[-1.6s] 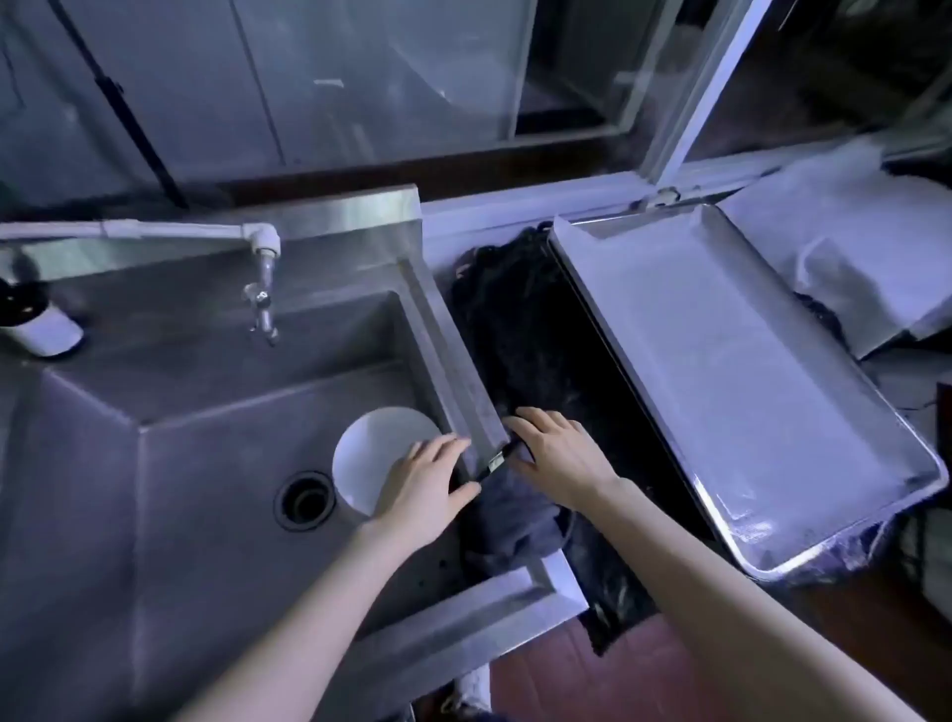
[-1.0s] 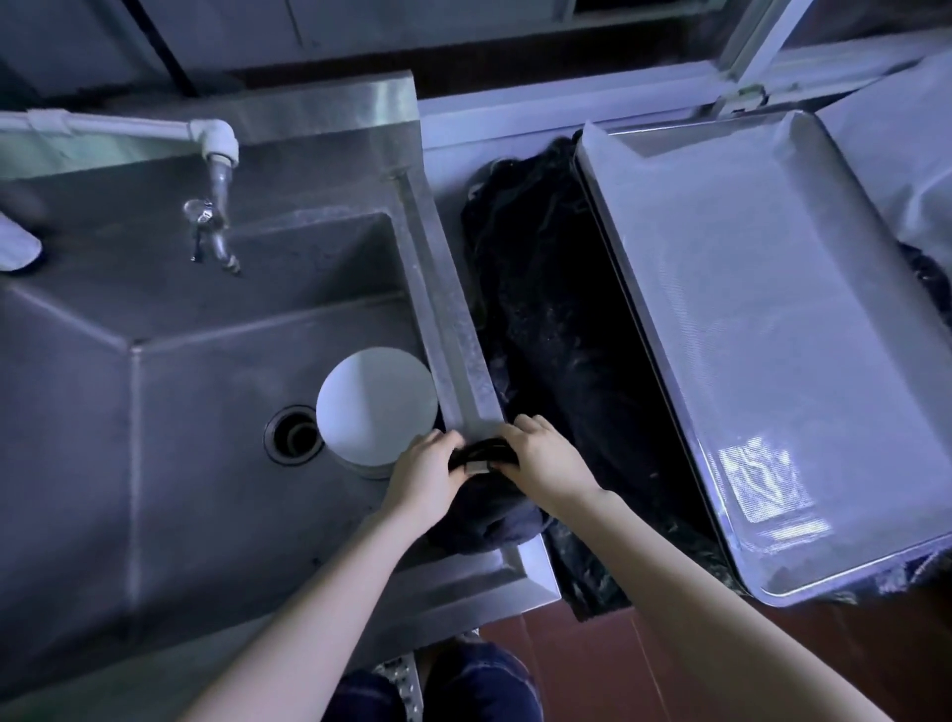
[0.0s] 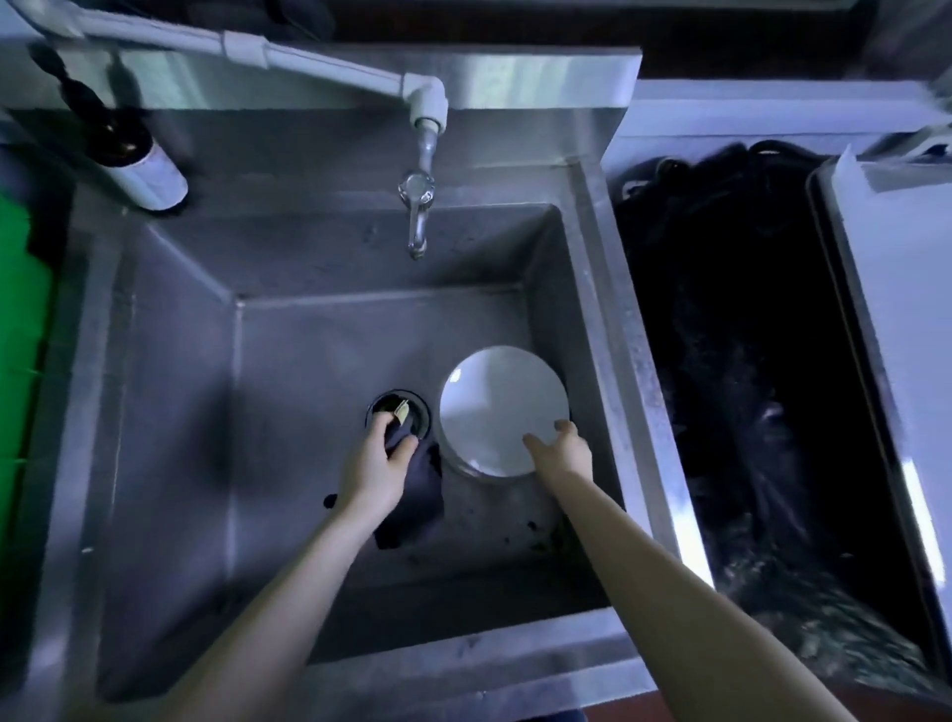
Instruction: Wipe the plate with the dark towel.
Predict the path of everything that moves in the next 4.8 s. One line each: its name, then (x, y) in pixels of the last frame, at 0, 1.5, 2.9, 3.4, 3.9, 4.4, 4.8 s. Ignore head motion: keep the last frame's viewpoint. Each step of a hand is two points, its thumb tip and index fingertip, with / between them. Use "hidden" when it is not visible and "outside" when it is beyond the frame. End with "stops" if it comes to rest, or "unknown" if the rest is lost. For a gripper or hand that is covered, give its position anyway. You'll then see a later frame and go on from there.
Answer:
dark towel with yellow underside: (412, 488) (333, 491) (342, 352) (384, 346) (401, 303) (344, 265) (285, 400)
white round plate: (503, 411) (447, 396) (385, 351) (431, 331) (483, 307) (472, 320) (461, 343)
left hand: (411, 438)/(399, 422) (324, 457)/(308, 436) (453, 366)/(439, 272) (502, 412)/(510, 308) (462, 411)/(462, 311) (381, 309)/(356, 242) (390, 314)/(383, 310)
right hand: (525, 433)/(555, 422) (491, 420)/(499, 409) (500, 299)/(454, 307) (573, 267)/(538, 323) (638, 211)/(598, 316) (619, 234)/(590, 336) (584, 247)/(586, 355)

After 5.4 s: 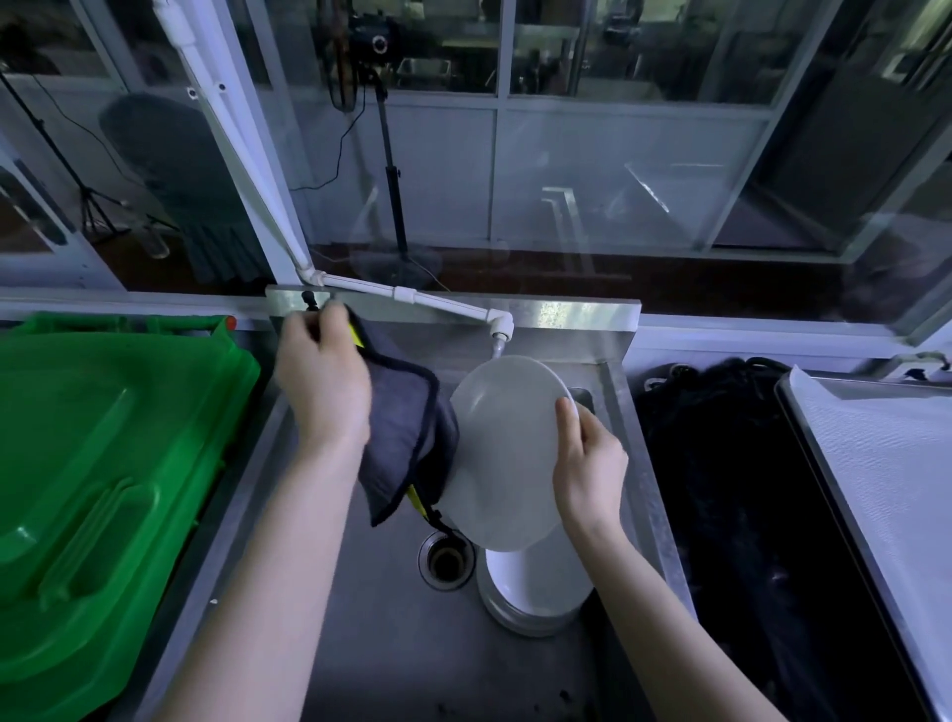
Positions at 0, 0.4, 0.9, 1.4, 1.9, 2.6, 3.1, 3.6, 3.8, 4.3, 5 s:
dark towel with yellow underside: (402, 429) (424, 421) (469, 487) (453, 498) (451, 507) (454, 492) (475, 507) (448, 508) (462, 507) (476, 497) (474, 513)
white round plate: (503, 453) (491, 486) (506, 505) (505, 520) (511, 517) (518, 505) (502, 443) (522, 504) (512, 485) (531, 458) (521, 465)
left hand: (326, 306)/(337, 319) (431, 332)/(433, 345) (499, 426)/(491, 398) (505, 426)/(467, 424) (495, 426)/(440, 430) (491, 426)/(445, 428) (423, 422)/(432, 436) (472, 412)/(436, 441) (436, 418)/(427, 451) (449, 407)/(451, 431) (434, 412)/(437, 442)
right hand: (569, 398)/(573, 450) (524, 414)/(562, 454) (528, 409)/(567, 448) (520, 417)/(557, 453) (542, 413)/(578, 454) (538, 399)/(587, 430) (587, 404)/(574, 440) (539, 399)/(593, 428) (567, 404)/(582, 447) (592, 376)/(620, 425) (601, 423)/(612, 483)

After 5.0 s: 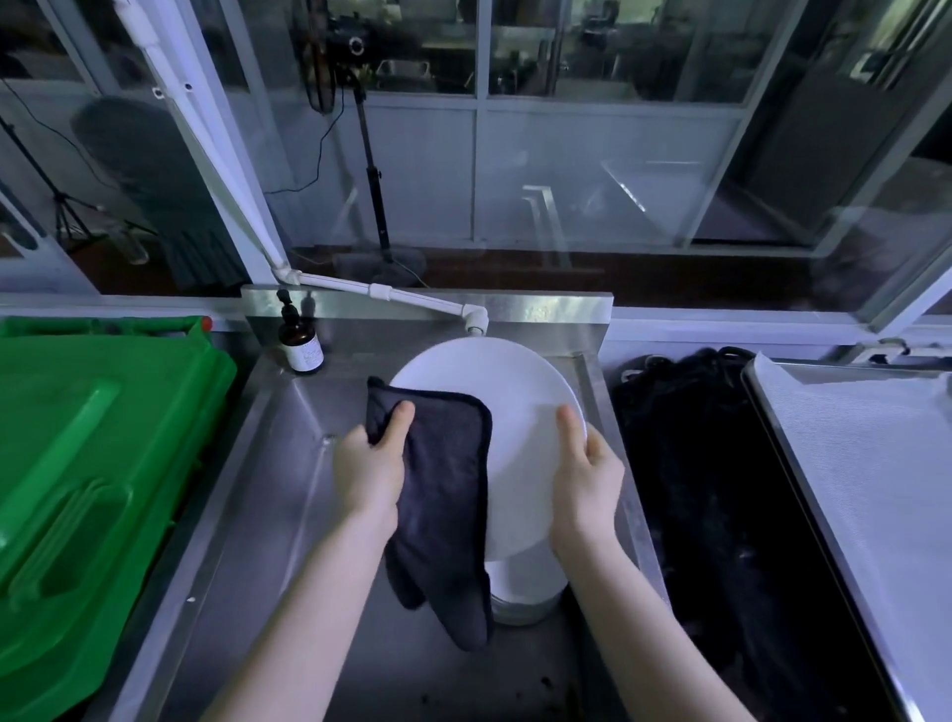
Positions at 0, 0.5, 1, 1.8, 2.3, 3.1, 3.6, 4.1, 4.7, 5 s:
dark towel with yellow underside: (443, 499) (440, 493) (425, 505) (426, 473) (449, 479) (398, 484) (409, 404) (421, 431) (418, 427) (415, 485)
white round plate: (486, 450) (496, 507) (465, 455) (477, 450) (469, 411) (465, 422) (481, 416) (495, 414) (498, 446) (524, 464)
left hand: (402, 402)/(406, 431) (477, 414)/(432, 432) (388, 415)/(389, 443) (401, 390)/(400, 417) (392, 401)/(400, 422) (345, 378)/(367, 384) (498, 405)/(479, 334) (527, 434)/(526, 366) (517, 379)/(517, 323) (469, 394)/(475, 340)
right hand: (562, 407)/(573, 463) (493, 403)/(524, 429) (532, 400)/(533, 433) (523, 373)/(526, 376) (568, 392)/(533, 418) (481, 473)/(459, 437) (528, 364)/(484, 401) (562, 358)/(516, 400) (554, 367)/(515, 419) (587, 393)/(557, 432)

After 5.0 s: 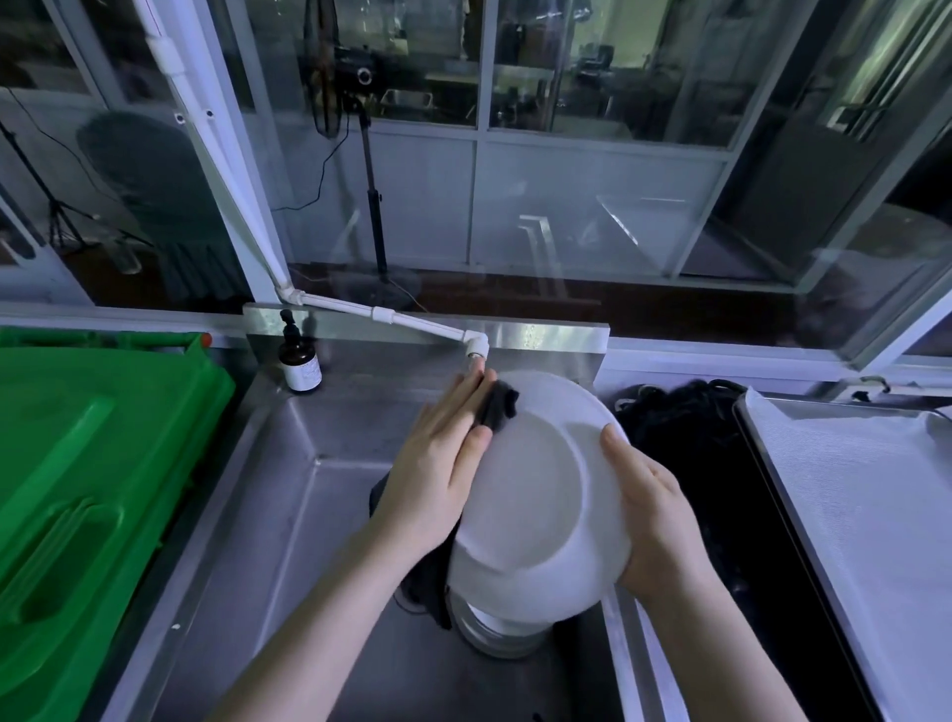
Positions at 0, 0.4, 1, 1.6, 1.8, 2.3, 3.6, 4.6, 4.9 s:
dark towel with yellow underside: (424, 514) (424, 496) (433, 495) (454, 530) (489, 554) (442, 516) (477, 492) (617, 668) (659, 614)
white round plate: (533, 496) (522, 484) (519, 433) (513, 440) (504, 456) (526, 442) (546, 484) (762, 536) (795, 548)
left hand: (479, 424)/(486, 371) (490, 427)/(493, 369) (544, 517)/(557, 455) (569, 455)/(586, 404) (560, 400)/(563, 354) (523, 452)/(515, 399) (586, 490)/(585, 421) (671, 487)/(675, 491) (697, 503)/(700, 500)
right hand: (596, 428)/(565, 464) (582, 417)/(550, 440) (605, 388)/(556, 402) (593, 403)/(556, 403) (575, 420)/(538, 432) (606, 391)/(564, 405) (629, 448)/(581, 445) (758, 621)/(740, 547) (900, 621)/(921, 560)

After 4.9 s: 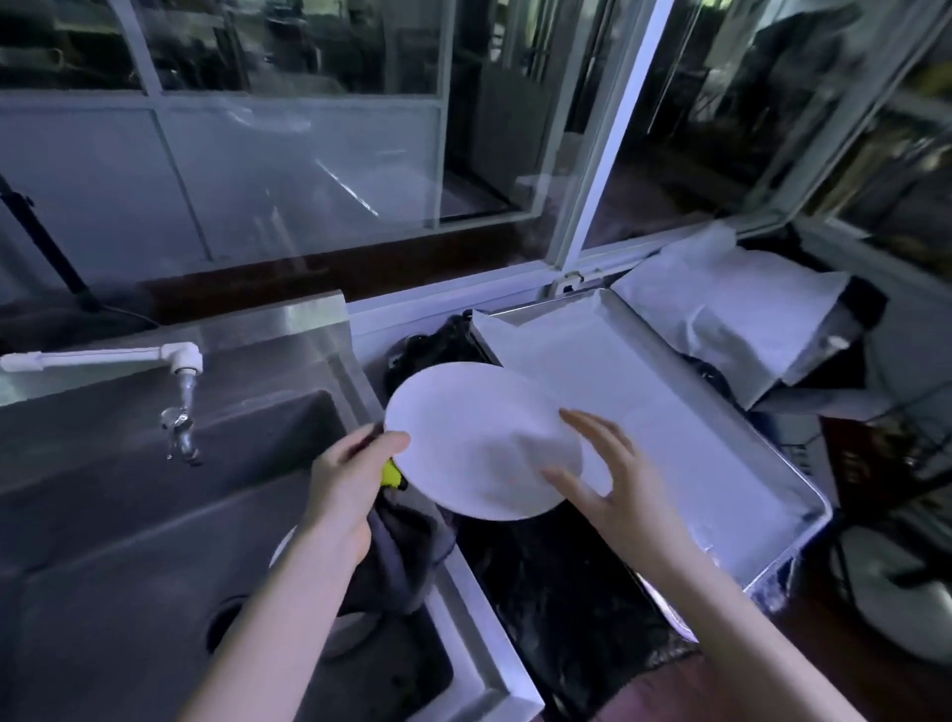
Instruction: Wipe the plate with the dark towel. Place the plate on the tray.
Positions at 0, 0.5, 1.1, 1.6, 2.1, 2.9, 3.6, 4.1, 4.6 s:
dark towel with yellow underside: (394, 554) (474, 513) (536, 441) (535, 441) (533, 438) (255, 633) (300, 612) (302, 634) (283, 668)
white round plate: (485, 441) (578, 404) (591, 356) (581, 367) stops
white round plate: (312, 573) (312, 573) (312, 573) (312, 573) (312, 573) (312, 573) (328, 564) (324, 571) (322, 592)
left hand: (406, 439)/(405, 435) (514, 414)/(510, 394) (558, 379)/(562, 357) (555, 388)/(558, 366) (545, 377)/(532, 357) (229, 532)/(230, 524) (284, 558)/(285, 568) (287, 598)/(291, 597) (264, 634)/(264, 632)
right hand: (540, 467)/(554, 412) (657, 434)/(641, 441) (646, 368)/(641, 377) (629, 378)/(633, 389) (614, 366)/(622, 379) (345, 520)/(345, 516) (339, 555)/(364, 526) (352, 545)/(371, 512) (350, 533)/(357, 521)

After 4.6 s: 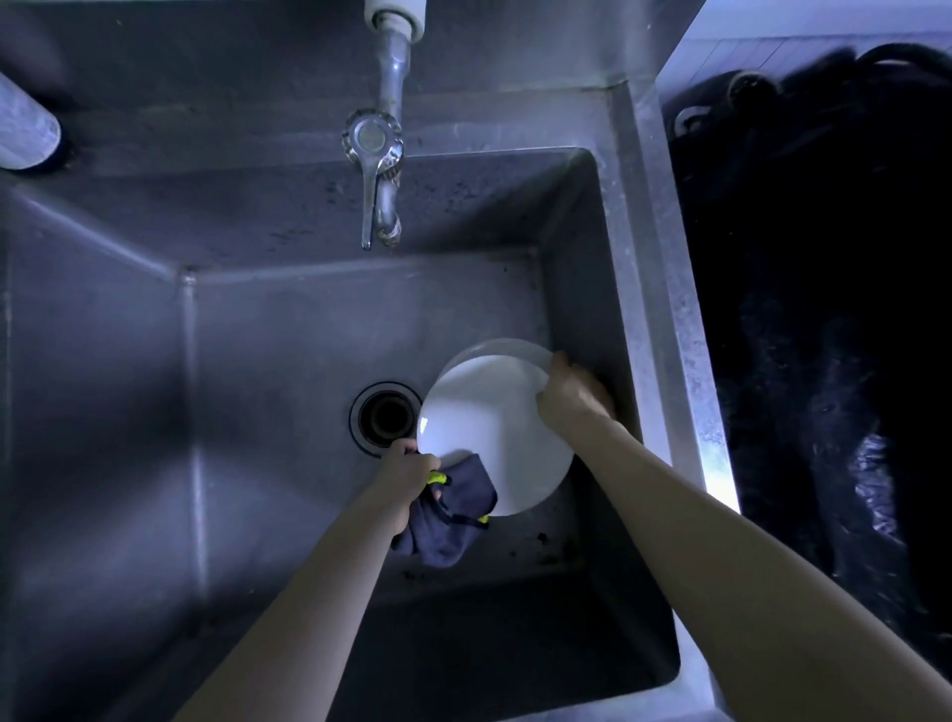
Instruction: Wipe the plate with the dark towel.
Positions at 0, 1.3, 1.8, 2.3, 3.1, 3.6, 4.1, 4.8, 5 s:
dark towel with yellow underside: (446, 511) outside outside hidden outside hidden hidden hidden hidden
white round plate: (495, 435) outside hidden hidden hidden hidden hidden hidden hidden
left hand: (430, 465)/(428, 458) (404, 716)/(486, 667) outside unknown
right hand: (550, 386)/(557, 367) (930, 570)/(745, 657) unknown

